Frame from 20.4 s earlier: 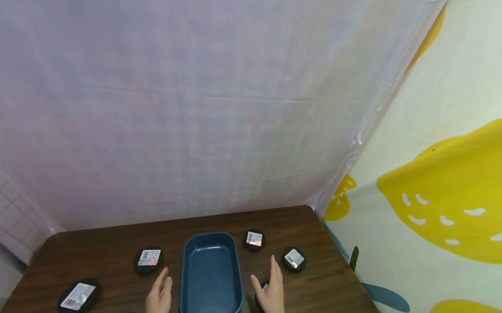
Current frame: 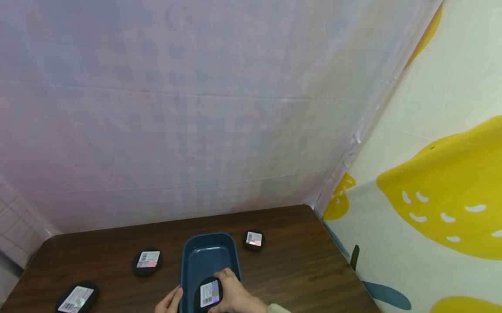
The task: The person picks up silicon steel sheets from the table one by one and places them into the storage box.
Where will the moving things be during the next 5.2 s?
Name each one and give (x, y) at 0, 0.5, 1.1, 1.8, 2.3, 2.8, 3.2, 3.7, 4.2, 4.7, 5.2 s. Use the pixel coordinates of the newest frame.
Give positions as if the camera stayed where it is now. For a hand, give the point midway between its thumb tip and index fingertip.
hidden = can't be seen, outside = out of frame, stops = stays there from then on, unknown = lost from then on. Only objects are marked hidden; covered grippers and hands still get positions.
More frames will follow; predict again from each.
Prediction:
black round steel sheet with barcode label: (253, 240) (253, 240) (253, 240) (253, 240) (254, 239) (254, 239) (256, 238) (261, 232) (261, 229) (255, 231) (246, 235)
right hand: (210, 293) (211, 292) (237, 252) (255, 243) (255, 242) (253, 240) (255, 238) (259, 231) (259, 228) (253, 231) (244, 235)

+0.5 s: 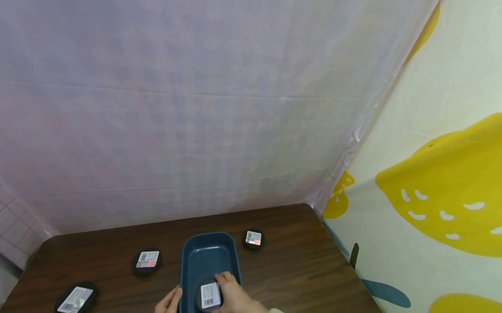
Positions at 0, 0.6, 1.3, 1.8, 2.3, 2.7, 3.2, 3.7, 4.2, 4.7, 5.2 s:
black round steel sheet with barcode label: (253, 239) (253, 239) (253, 239) (254, 238) (253, 238) (255, 237) (261, 231) (260, 228) (254, 230) (245, 234) (230, 244)
right hand: (211, 291) (237, 251) (255, 242) (254, 241) (253, 239) (254, 237) (259, 231) (258, 227) (252, 230) (243, 234) (229, 243)

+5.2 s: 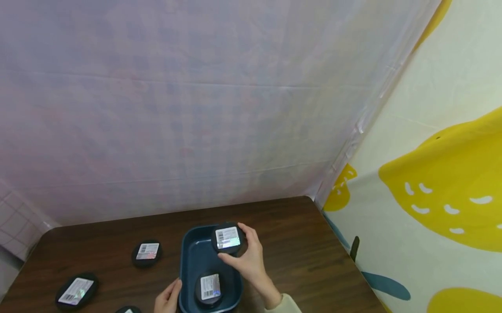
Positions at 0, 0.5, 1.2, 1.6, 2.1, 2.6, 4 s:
black round steel sheet with barcode label: (228, 238) (213, 250) (206, 259) (205, 265) (204, 271) (205, 277) (209, 283)
right hand: (228, 237) (212, 249) (204, 257) (202, 264) (204, 269) (204, 275) (219, 270)

